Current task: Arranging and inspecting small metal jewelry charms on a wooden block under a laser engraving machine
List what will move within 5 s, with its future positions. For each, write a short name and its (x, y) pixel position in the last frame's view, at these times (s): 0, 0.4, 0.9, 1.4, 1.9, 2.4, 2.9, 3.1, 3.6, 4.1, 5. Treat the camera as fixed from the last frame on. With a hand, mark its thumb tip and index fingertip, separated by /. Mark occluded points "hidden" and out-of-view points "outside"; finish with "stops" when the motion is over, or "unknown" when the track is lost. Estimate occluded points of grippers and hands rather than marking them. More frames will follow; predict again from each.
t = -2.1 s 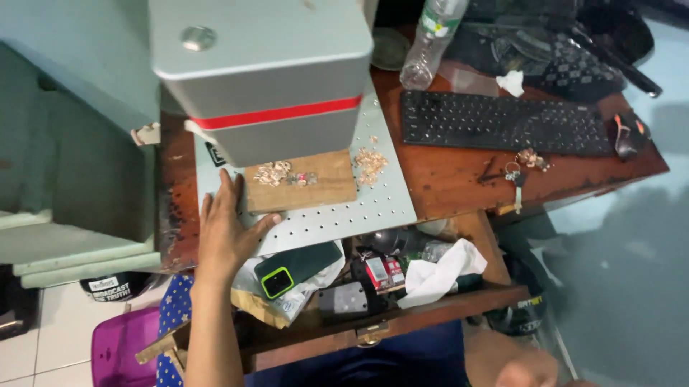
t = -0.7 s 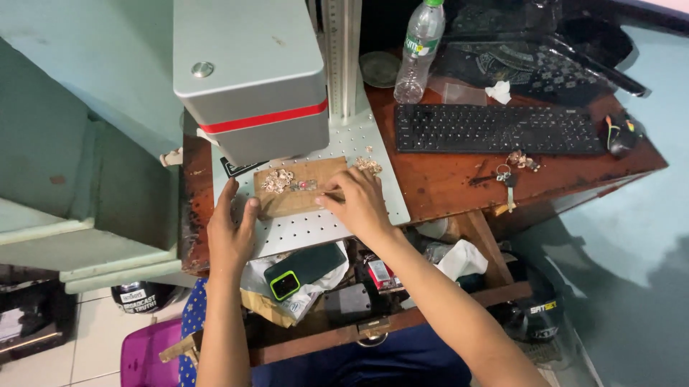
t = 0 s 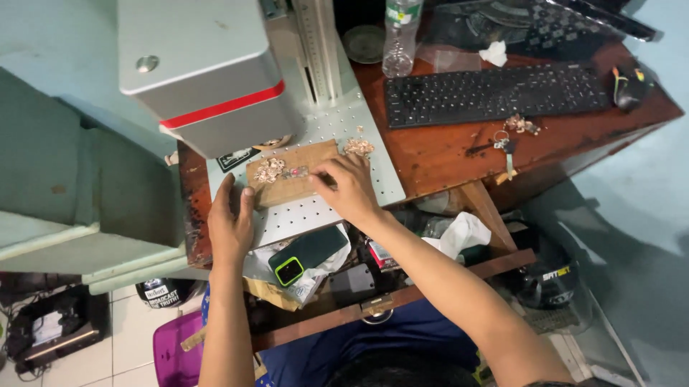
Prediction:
small rose-gold charm: hidden hidden hidden hidden hidden hidden hidden (290, 202) (305, 205) (298, 210) (305, 249)
left hand: (249, 188)/(230, 174) (247, 189)/(231, 174) (243, 188)/(228, 173) (244, 189)/(229, 175) (243, 190)/(229, 174) (244, 192)/(231, 176) (267, 203)/(267, 188) (283, 208)/(292, 194) (303, 207)/(309, 202) (292, 204)/(298, 205) (298, 235)/(319, 246)
right hand: (310, 178)/(312, 174) (332, 183)/(334, 178) (342, 184)/(341, 178) (345, 179)/(343, 174) (343, 179)/(341, 174) (339, 187)/(334, 178) (305, 188)/(295, 171) (293, 204)/(287, 179) (309, 206)/(307, 188) (302, 211)/(301, 182) (310, 253)/(318, 226)

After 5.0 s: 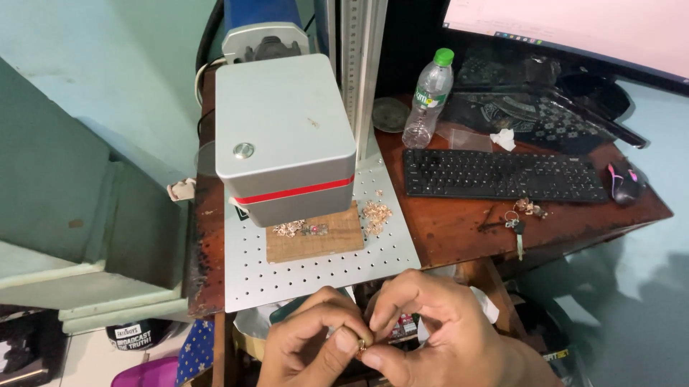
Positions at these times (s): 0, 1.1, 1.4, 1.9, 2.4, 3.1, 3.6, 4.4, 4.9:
small rose-gold charm: (362, 345) hidden hidden hidden hidden hidden hidden (314, 245) (313, 249)
left hand: (358, 331)/(371, 341) (265, 220)/(269, 215) (289, 230)/(289, 224) (313, 235)/(316, 229) (316, 245)/(312, 243) (323, 255)/(319, 247) (320, 256)/(316, 243) (316, 247)/(319, 244) (317, 249)/(315, 256)
right hand: (367, 352)/(376, 321) (300, 243)/(291, 235) (303, 219)/(304, 215) (317, 234)/(312, 219) (321, 232)/(311, 219) (315, 232)/(318, 228) (312, 227)/(314, 208) (317, 241)/(314, 240) (319, 250)/(317, 249)

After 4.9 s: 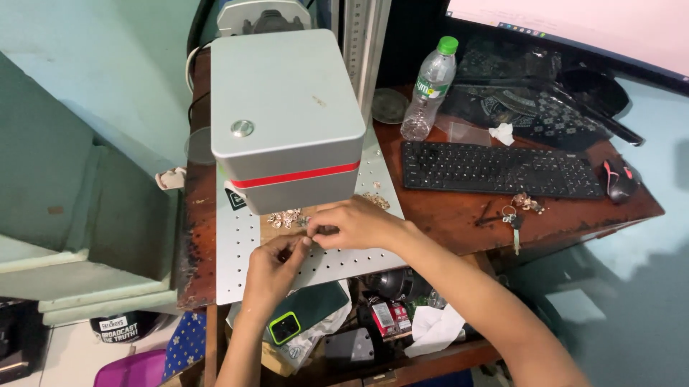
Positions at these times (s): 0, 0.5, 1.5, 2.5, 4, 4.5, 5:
small rose-gold charm: (309, 239) (313, 226) (312, 224) stops
left hand: (313, 239)/(311, 246) (287, 228)/(295, 230) (247, 222)/(263, 221) (243, 220)/(261, 221) (291, 253)/(259, 224) stops
right hand: (316, 240)/(313, 238) (315, 226)/(315, 226) (315, 215)/(305, 213) (313, 217)/(306, 216) (351, 244)/(357, 209) stops

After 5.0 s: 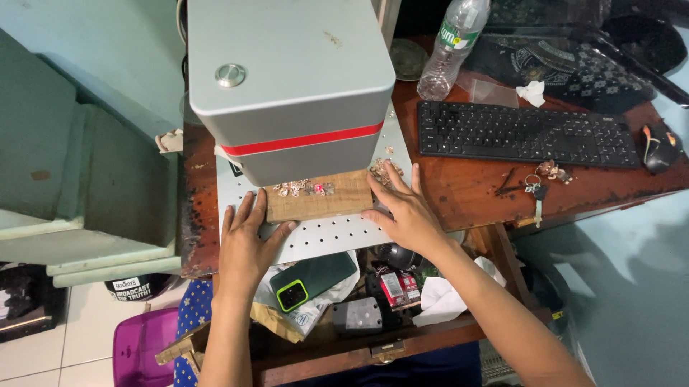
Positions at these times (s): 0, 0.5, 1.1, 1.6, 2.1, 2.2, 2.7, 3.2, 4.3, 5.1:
left hand: (296, 225)/(262, 191) (297, 225)/(264, 192) (297, 226)/(262, 191) (296, 226)/(262, 191) (291, 225)/(255, 187) (290, 227)/(256, 188) (292, 228)/(258, 189) (291, 229)/(259, 188) (278, 221)/(245, 184) (300, 222)/(302, 211)
right hand: (361, 213)/(366, 176) (361, 214)/(366, 175) (361, 215)/(365, 178) (360, 215)/(364, 177) (325, 201)/(328, 193) (318, 197)/(324, 190) (380, 162)/(381, 153) (304, 181)/(310, 181) (311, 183)/(315, 191) (308, 203)/(305, 207)

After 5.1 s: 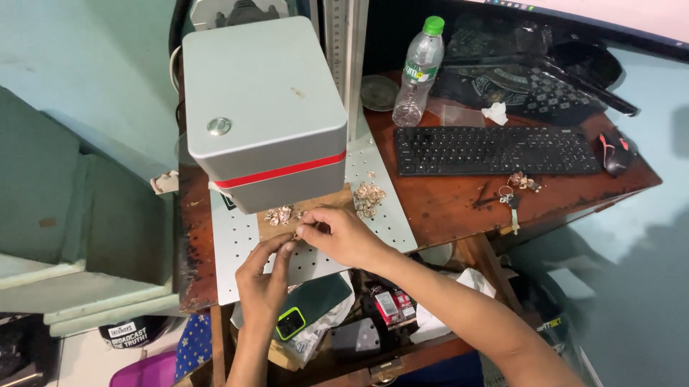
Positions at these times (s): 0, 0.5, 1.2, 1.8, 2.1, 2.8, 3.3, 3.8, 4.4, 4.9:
small rose-gold charm: (296, 235) (295, 256) (312, 257) (311, 247) (314, 221) (310, 220) stops
left hand: (292, 247)/(294, 237) (290, 255)/(297, 248) (311, 264)/(299, 243) (303, 254)/(302, 241) (276, 249)/(281, 242) (267, 248)/(273, 244) (280, 255)/(243, 223) (280, 256)/(254, 229) stops
right hand: (299, 228)/(297, 233) (302, 255)/(290, 242) (315, 258)/(308, 254) (318, 245)/(310, 243) (328, 215)/(308, 214) (313, 206)/(305, 212) (333, 218)/(323, 186) (352, 236)/(351, 194) (351, 230)/(353, 194) (349, 229)/(350, 192)

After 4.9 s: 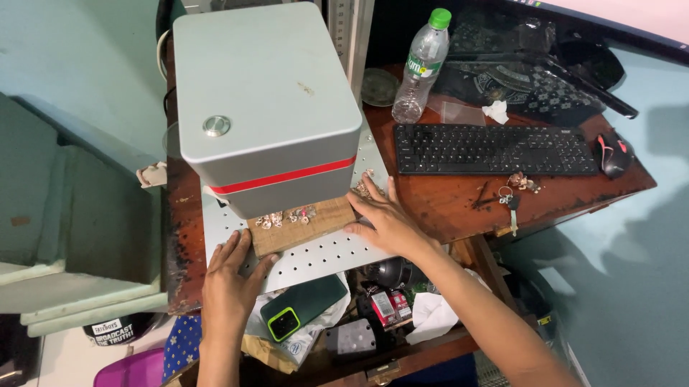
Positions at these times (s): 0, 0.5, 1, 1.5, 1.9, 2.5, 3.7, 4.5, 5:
small rose-gold charm: hidden hidden hidden hidden hidden hidden (310, 246) (308, 238) (303, 219)
left hand: (276, 259)/(245, 232) (276, 259)/(244, 232) (276, 259)/(245, 232) (276, 262)/(240, 230) (277, 262)/(226, 221) (276, 262)/(227, 220) (303, 248)/(315, 257) (305, 243)/(307, 237) (242, 240)/(253, 233)
right hand: (346, 229)/(347, 190) (346, 227)/(348, 192) (345, 227)/(349, 191) (344, 229)/(345, 183) (301, 231)/(306, 216) (339, 187)/(339, 186) (315, 246)/(315, 239) (312, 235)/(309, 234) (311, 209)/(299, 212)

